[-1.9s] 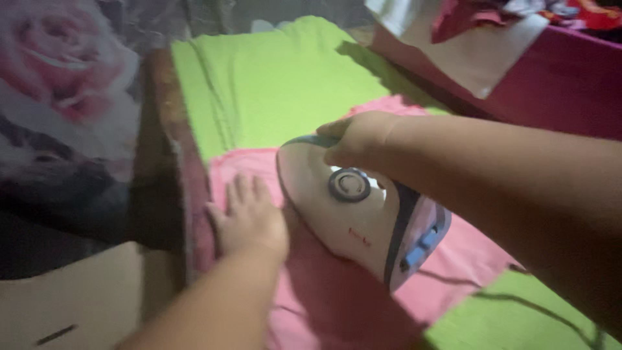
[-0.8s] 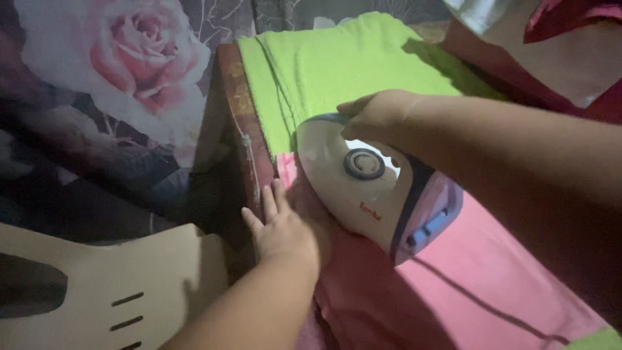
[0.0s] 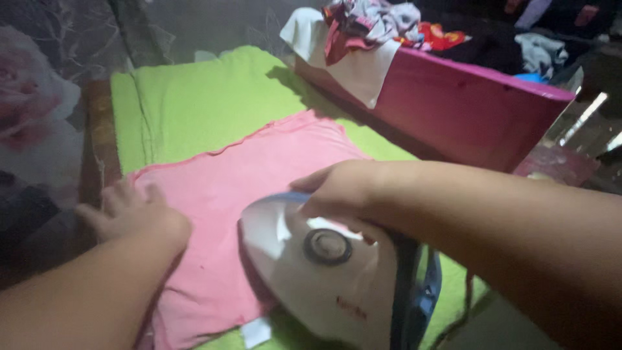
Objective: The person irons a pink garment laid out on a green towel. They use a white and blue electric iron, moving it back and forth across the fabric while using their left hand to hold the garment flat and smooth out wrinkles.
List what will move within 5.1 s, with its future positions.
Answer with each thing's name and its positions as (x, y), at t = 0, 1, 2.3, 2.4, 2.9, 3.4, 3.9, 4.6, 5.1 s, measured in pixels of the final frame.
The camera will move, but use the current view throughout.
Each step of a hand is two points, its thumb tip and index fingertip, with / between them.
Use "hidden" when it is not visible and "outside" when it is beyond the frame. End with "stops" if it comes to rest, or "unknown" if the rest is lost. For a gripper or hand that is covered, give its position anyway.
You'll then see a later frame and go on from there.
white and blue electric iron: (340, 272) (443, 222) (417, 223) (419, 217) (409, 203) (436, 276) (423, 253) (475, 267) (403, 254)
pink garment: (228, 209) (216, 264) (199, 264) (194, 260) (203, 261) (202, 230) (201, 232) (213, 232) (207, 229)
left hand: (166, 219)/(149, 186) (408, 306)/(390, 268) (370, 238)/(377, 248) (351, 265)/(354, 265) (319, 273)/(314, 259) (296, 261)/(284, 224) (302, 257)/(283, 223) (293, 266)/(277, 231) (293, 269)/(275, 232)
right hand: (298, 217)/(291, 186) (415, 176)/(409, 144) (381, 180)/(380, 150) (386, 171)/(384, 140) (377, 157)/(364, 118) (409, 232)/(388, 195) (391, 210)/(372, 172) (447, 204)/(421, 174) (365, 206)/(355, 178)

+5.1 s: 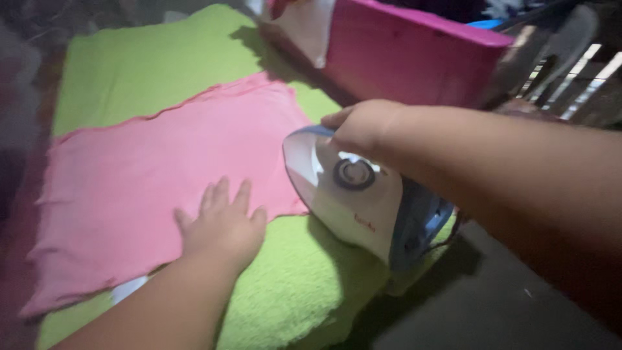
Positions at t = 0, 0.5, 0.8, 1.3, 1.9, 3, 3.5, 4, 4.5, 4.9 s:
white and blue electric iron: (363, 194) (426, 215) (370, 190) (419, 212) (349, 205) (397, 223) (341, 193) (344, 204) (371, 204) (362, 205)
pink garment: (175, 175) (176, 178) (170, 177) (171, 180) (166, 179) (169, 171) (166, 172) (160, 176) (161, 177) (152, 175)
left hand: (260, 212)/(244, 180) (254, 211)/(238, 181) (259, 216)/(243, 183) (253, 215)/(237, 185) (257, 214)/(241, 182) (245, 210)/(230, 179) (247, 217)/(232, 184) (247, 219)/(230, 185) (242, 217)/(228, 184) (235, 217)/(222, 182)
right hand: (325, 149)/(319, 124) (384, 158)/(375, 134) (341, 149)/(329, 124) (380, 148)/(363, 121) (315, 160)/(304, 131) (364, 171)/(356, 146) (304, 149)/(294, 124) (295, 157)/(288, 136) (327, 147)/(314, 127) (310, 153)/(303, 135)

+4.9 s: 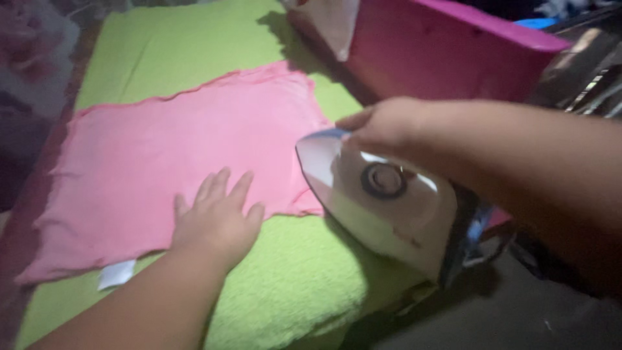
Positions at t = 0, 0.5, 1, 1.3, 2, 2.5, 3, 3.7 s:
white and blue electric iron: (391, 204) (396, 176) (355, 156) (352, 155) (344, 141) (360, 162) (355, 133) (342, 154)
pink garment: (180, 160) (186, 163) (236, 229) (248, 237) (245, 260) (249, 244) (258, 256) (264, 255)
left hand: (259, 208)/(247, 171) (255, 187)/(243, 186) (262, 151)/(250, 125) (266, 161)/(249, 125) (270, 183)/(251, 145) (272, 173)/(252, 136) (280, 186)/(258, 147) (277, 193)/(254, 163)
right hand: (340, 147)/(333, 127) (348, 109)/(345, 85) (315, 98)/(314, 64) (303, 105)/(301, 73) (298, 99)/(296, 75) (311, 119)/(309, 100) (320, 93)/(316, 79) (324, 115)/(320, 106)

